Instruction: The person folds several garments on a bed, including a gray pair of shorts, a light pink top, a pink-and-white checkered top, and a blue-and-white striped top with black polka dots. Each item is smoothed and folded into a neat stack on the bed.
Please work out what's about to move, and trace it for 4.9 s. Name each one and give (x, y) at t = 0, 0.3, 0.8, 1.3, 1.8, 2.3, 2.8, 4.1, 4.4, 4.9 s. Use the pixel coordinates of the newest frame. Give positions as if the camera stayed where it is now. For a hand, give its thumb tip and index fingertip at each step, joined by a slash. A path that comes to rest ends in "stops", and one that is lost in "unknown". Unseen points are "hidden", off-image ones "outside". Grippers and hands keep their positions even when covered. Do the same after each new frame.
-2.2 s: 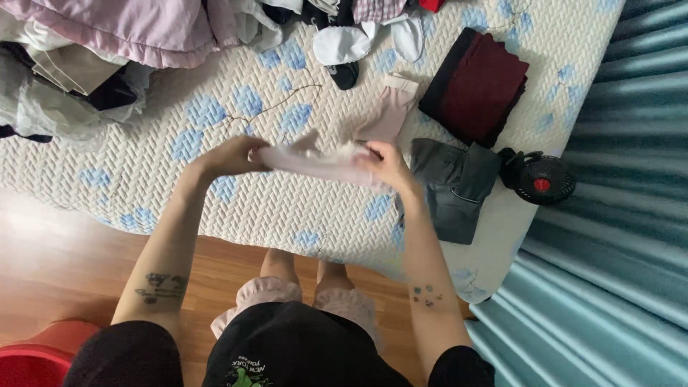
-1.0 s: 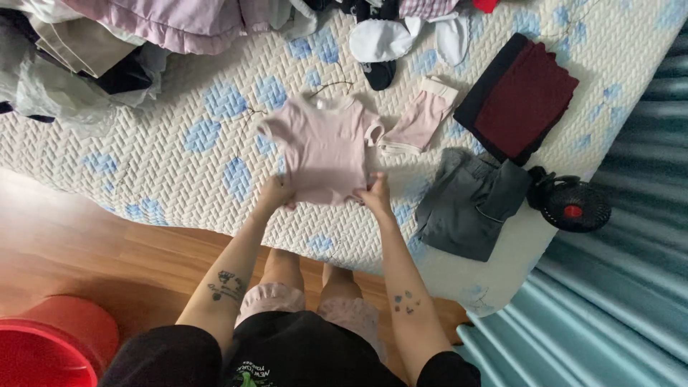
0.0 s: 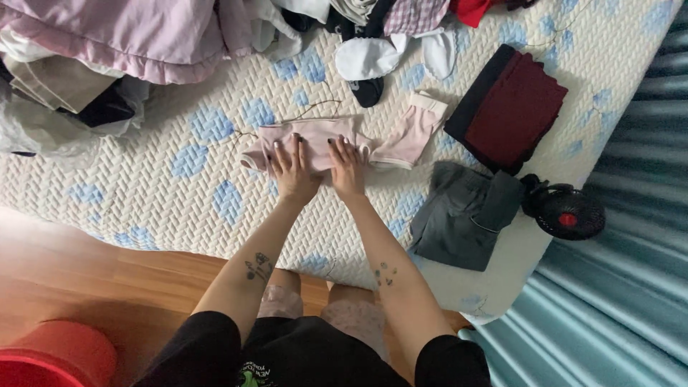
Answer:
light pink baby top: (312, 144) (312, 148) (385, 161) (410, 127) (428, 146) (596, 127) (581, 126) stops
light pink baby shorts: (412, 132) (412, 132) (412, 132) (392, 161) (412, 177) (553, 167) (559, 157) stops
pink-and-white checkered garment: (414, 15) (414, 15) (414, 15) (414, 15) (414, 15) (414, 15) (414, 15) (414, 15) outside (372, 53)
left hand: (322, 183)/(302, 139) (313, 160)/(299, 134) (386, 156)/(373, 120) (395, 131)/(386, 118) (421, 157)/(419, 151) (567, 142)/(574, 125) (491, 120)/(497, 95) (377, 32)/(377, 12) (365, 25)/(367, 4) (367, 37)/(364, 29)
right hand: (335, 163)/(327, 140) (325, 168)/(318, 148) (391, 165)/(390, 135) (420, 128)/(453, 124) (440, 150)/(433, 154) (617, 145)/(615, 146) (551, 149)/(576, 139) (424, 75)/(435, 59) (367, 50)/(373, 25) (381, 66)/(374, 55)

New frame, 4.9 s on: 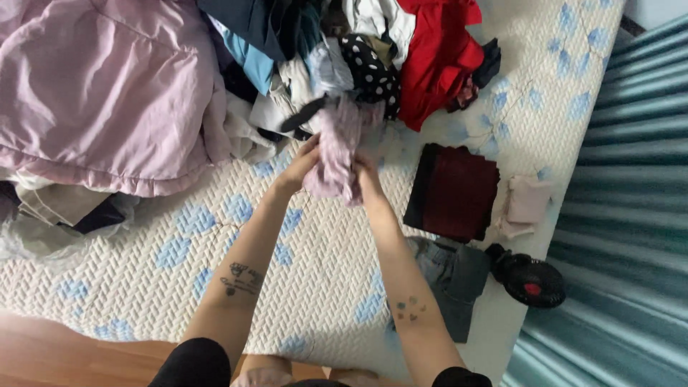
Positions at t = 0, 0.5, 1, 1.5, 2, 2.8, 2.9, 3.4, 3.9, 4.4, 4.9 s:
pink-and-white checkered garment: (337, 153) (353, 235) (391, 322) outside (394, 364) (415, 347) (416, 342) outside (400, 380) (370, 336) (445, 362)
left hand: (330, 143)/(330, 133) (353, 224)/(317, 158) (365, 278)/(368, 286) outside (400, 360)/(381, 329) (379, 329)/(378, 329) (388, 363)/(394, 328) outside/(382, 323) (364, 348)/(364, 324) (334, 292)/(336, 251) (343, 350)/(403, 341)
right hand: (347, 160)/(340, 151) (356, 234)/(361, 235) (516, 359)/(528, 285) (450, 362)/(471, 319) (411, 325)/(408, 312) (491, 298)/(494, 280) (493, 286)/(492, 265) (484, 370)/(486, 324) (437, 348)/(438, 336) (442, 296)/(454, 252) (562, 335)/(608, 359)

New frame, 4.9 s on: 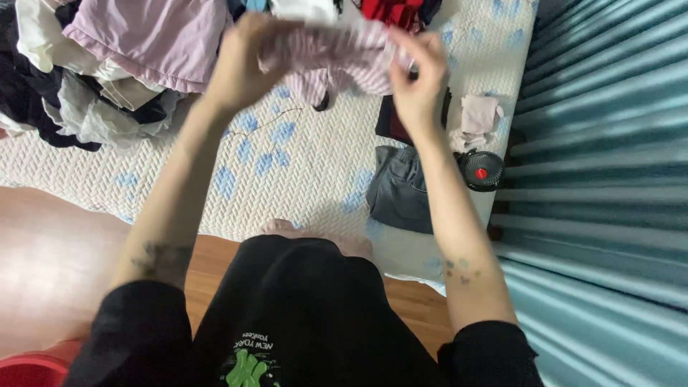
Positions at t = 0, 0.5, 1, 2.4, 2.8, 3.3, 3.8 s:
pink-and-white checkered garment: (331, 59) (311, 145) (308, 148) (278, 141) (293, 148) (442, 110) (461, 99)
left hand: (282, 56)/(300, 23) (279, 218)/(278, 220) (287, 146)/(283, 146) (275, 163)/(266, 170) (284, 166)/(289, 173) (418, 131)/(417, 132) (445, 114)/(432, 104)
right hand: (397, 58)/(392, 29) (342, 211)/(341, 211) (344, 153)/(350, 150) (285, 164)/(310, 157) (298, 170)/(311, 165) (438, 141)/(447, 130) (472, 116)/(479, 119)

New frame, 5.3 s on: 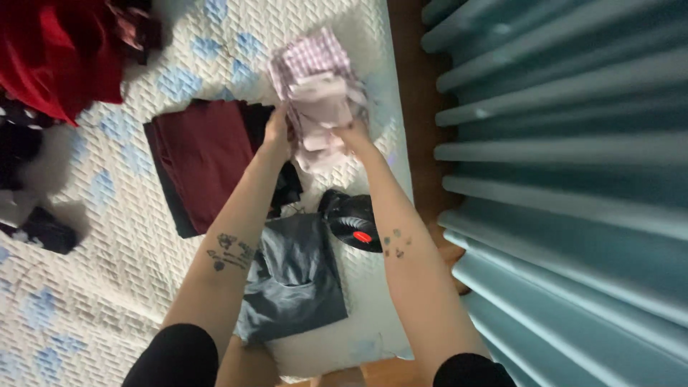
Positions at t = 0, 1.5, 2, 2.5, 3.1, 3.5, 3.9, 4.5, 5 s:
light pink baby shorts: (320, 142) (338, 156) stops
blue-and-white striped garment with black ears: hidden outside outside (86, 386) outside outside outside outside outside
left hand: (290, 98)/(291, 105) outside (61, 305)/(54, 303) outside outside outside outside outside outside
right hand: (329, 131)/(341, 120) (61, 229)/(38, 213) (112, 217)/(136, 209) (147, 279)/(160, 269) outside outside outside outside outside

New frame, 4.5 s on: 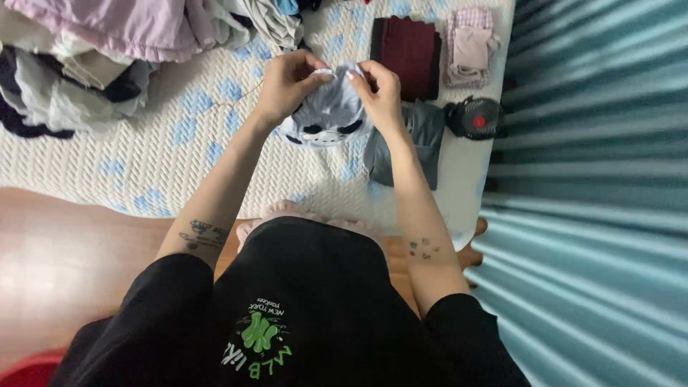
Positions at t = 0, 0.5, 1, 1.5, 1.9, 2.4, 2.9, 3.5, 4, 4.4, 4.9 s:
blue-and-white striped garment with black ears: (326, 110) (348, 111) (344, 117) (332, 65) (322, 89) (317, 113) (328, 106) (321, 115) (320, 113) (310, 96) (320, 106)
left hand: (332, 75)/(326, 73) (338, 91)/(340, 89) (323, 68)/(324, 67) (317, 29)/(317, 24) (324, 46)/(324, 44) (320, 85)/(319, 79) (329, 70)/(325, 75) (324, 80)/(326, 80) (325, 86)/(325, 79) (255, 76)/(258, 44) (270, 83)/(270, 71)
right hand: (351, 73)/(353, 82) (353, 86)/(352, 85) (360, 80)/(357, 81) (367, 61)/(360, 63) (337, 51)/(336, 48) (328, 83)/(324, 79) (338, 81)/(335, 78) (337, 83)/(326, 70) (333, 86)/(330, 82) (358, 86)/(361, 69) (353, 83)/(356, 75)

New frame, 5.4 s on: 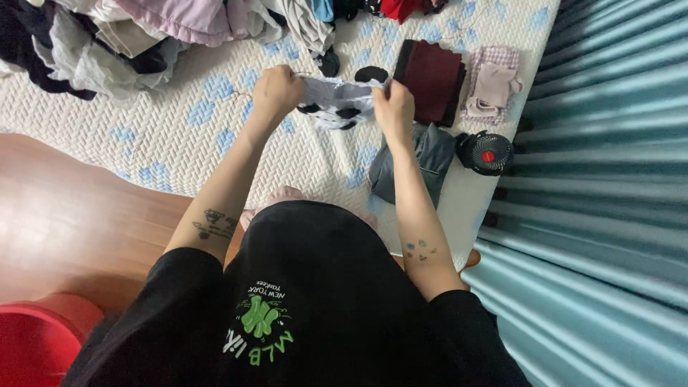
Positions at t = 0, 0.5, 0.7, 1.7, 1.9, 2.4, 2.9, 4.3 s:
blue-and-white striped garment with black ears: (338, 100) (328, 114) (325, 117) (341, 61) (325, 115) (322, 138) (319, 134) (329, 126)
left hand: (292, 79)/(293, 91) (297, 90)/(295, 76) (296, 119)/(304, 87) (301, 112)/(301, 110) (290, 173)/(292, 167) (296, 142)/(300, 135) (296, 143)/(279, 123) (278, 122)/(291, 128)
right hand: (378, 87)/(381, 92) (368, 100)/(385, 73) (363, 108)/(367, 77) (371, 119)/(361, 113) (344, 178)/(337, 174) (353, 151)/(352, 143) (336, 147)/(355, 136) (365, 126)/(359, 134)

